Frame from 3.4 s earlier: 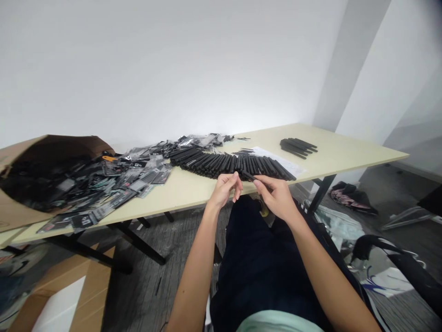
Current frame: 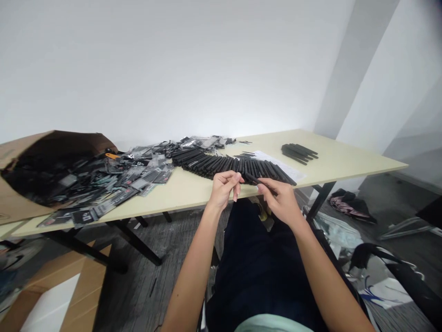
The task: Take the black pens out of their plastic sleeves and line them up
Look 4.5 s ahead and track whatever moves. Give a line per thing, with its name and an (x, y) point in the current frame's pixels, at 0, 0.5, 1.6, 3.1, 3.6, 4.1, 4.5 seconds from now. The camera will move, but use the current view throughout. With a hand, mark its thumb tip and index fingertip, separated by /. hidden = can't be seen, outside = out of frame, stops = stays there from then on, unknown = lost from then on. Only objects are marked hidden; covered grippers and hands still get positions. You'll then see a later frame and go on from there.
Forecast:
black pen: (251, 182) (248, 184) (247, 191) stops
left hand: (241, 173)/(241, 182) (244, 185)/(240, 184) (255, 191)/(255, 192) (255, 190)/(252, 199) (257, 195)/(255, 198) (256, 192)/(250, 202) (257, 194)/(253, 199)
right hand: (260, 185)/(255, 182) (255, 189)/(249, 186) (253, 196)/(253, 197) (258, 193)/(256, 192) (259, 196)/(260, 200) (259, 199)/(261, 197) (258, 196)/(259, 202)

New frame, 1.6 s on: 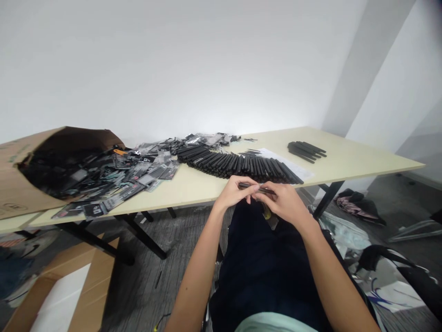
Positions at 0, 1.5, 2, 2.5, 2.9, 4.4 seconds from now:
left hand: (261, 188)/(261, 189) (261, 187)/(257, 196) (262, 192)/(261, 195) (262, 189)/(256, 200) (263, 191)/(259, 196) (266, 193)/(261, 200)
right hand: (258, 193)/(259, 194) (263, 190)/(261, 189) (265, 193)/(266, 197) (265, 196)/(267, 194) (264, 193)/(265, 199) (267, 196)/(267, 199)

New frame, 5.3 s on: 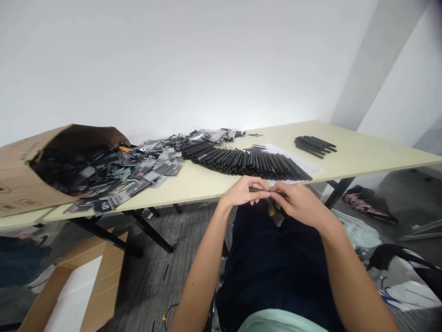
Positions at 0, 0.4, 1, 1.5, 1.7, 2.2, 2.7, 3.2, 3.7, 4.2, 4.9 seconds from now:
black pen: (257, 190) (258, 189) (259, 189) (258, 189) (258, 189) (257, 189) (256, 189) (257, 189) (256, 190) (254, 186) (250, 178)
thin pen refill: hidden hidden hidden hidden hidden hidden hidden hidden hidden (279, 185) (270, 177)
left hand: (274, 196)/(269, 194) (272, 189)/(265, 199) (273, 196)/(271, 184) (270, 187)/(264, 198) (270, 187)/(263, 198) (270, 188)/(265, 198) (272, 190)/(266, 195) (271, 189)/(265, 198) (273, 191)/(269, 193) (269, 185)/(265, 189) (262, 175)/(257, 186)
right hand: (273, 193)/(273, 198) (272, 192)/(273, 196) (273, 191)/(270, 193) (271, 192)/(269, 195) (270, 192)/(268, 195) (270, 192)/(268, 196) (271, 193)/(268, 196) (272, 193)/(269, 196) (273, 191)/(271, 192) (295, 187)/(291, 189) (283, 183)/(281, 186)

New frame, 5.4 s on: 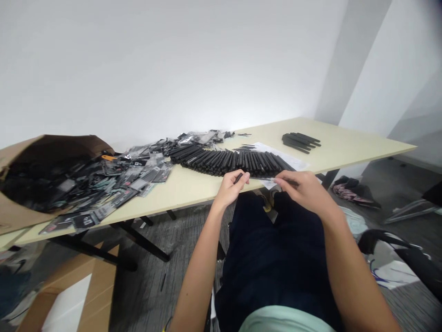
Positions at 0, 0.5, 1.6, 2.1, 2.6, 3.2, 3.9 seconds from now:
black pen: (239, 177) (237, 178) (241, 184) (241, 185) (239, 182) (243, 182) (246, 184)
black pen rear barrel: (290, 183) (297, 148) hidden hidden (262, 124) (296, 171) (303, 174)
thin pen refill: (262, 179) (271, 145) (248, 145) hidden hidden hidden hidden
thin pen refill: hidden hidden hidden (249, 146) (239, 125) (259, 165) (270, 177)
left hand: (251, 174)/(248, 185) (248, 172)/(248, 187) (253, 180)/(250, 193) (255, 184)/(250, 193) (249, 177)/(250, 187) (257, 180)/(253, 182) (259, 183)/(257, 185)
right hand: (275, 180)/(275, 187) (285, 146)/(285, 148) (255, 146)/(257, 144) (255, 148)/(257, 144) (256, 126)/(253, 124) (281, 165)/(276, 168) (287, 170)/(282, 172)

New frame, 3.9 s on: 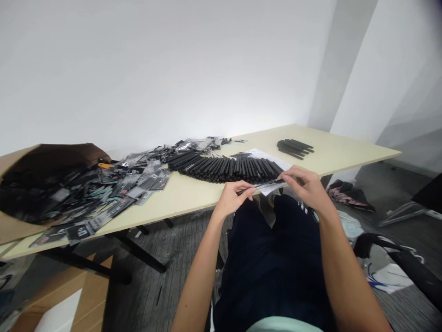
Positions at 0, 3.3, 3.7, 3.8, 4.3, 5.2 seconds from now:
black pen rear barrel: (298, 181) (314, 211) (287, 190) (280, 187) (280, 185) (271, 194)
left hand: (257, 190)/(255, 192) (257, 188)/(254, 196) (258, 190)/(253, 198) (258, 189)/(254, 197) (258, 190)/(256, 198) (259, 199)/(256, 194)
right hand: (283, 177)/(278, 179) (295, 189)/(289, 172) (281, 182)/(280, 187) (277, 185)/(278, 186) (273, 183)/(274, 185) (263, 196)/(262, 195)

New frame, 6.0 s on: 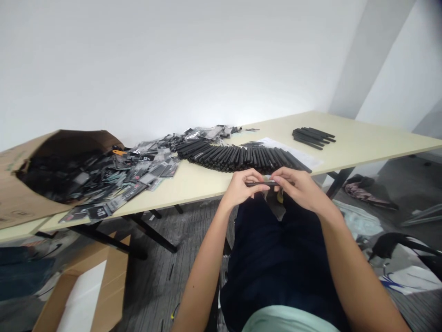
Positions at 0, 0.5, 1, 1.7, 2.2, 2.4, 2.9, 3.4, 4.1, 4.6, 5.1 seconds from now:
black pen: (260, 183) (267, 179) stops
right hand: (273, 177)/(271, 181) (289, 180)/(287, 177) (291, 172)/(291, 183) (290, 174)/(289, 174) (290, 168)/(295, 183) (292, 169)/(292, 179) (291, 168)/(301, 188) (291, 171)/(291, 179) (288, 170)/(295, 189) (289, 172)/(297, 186) (283, 171)/(303, 188)

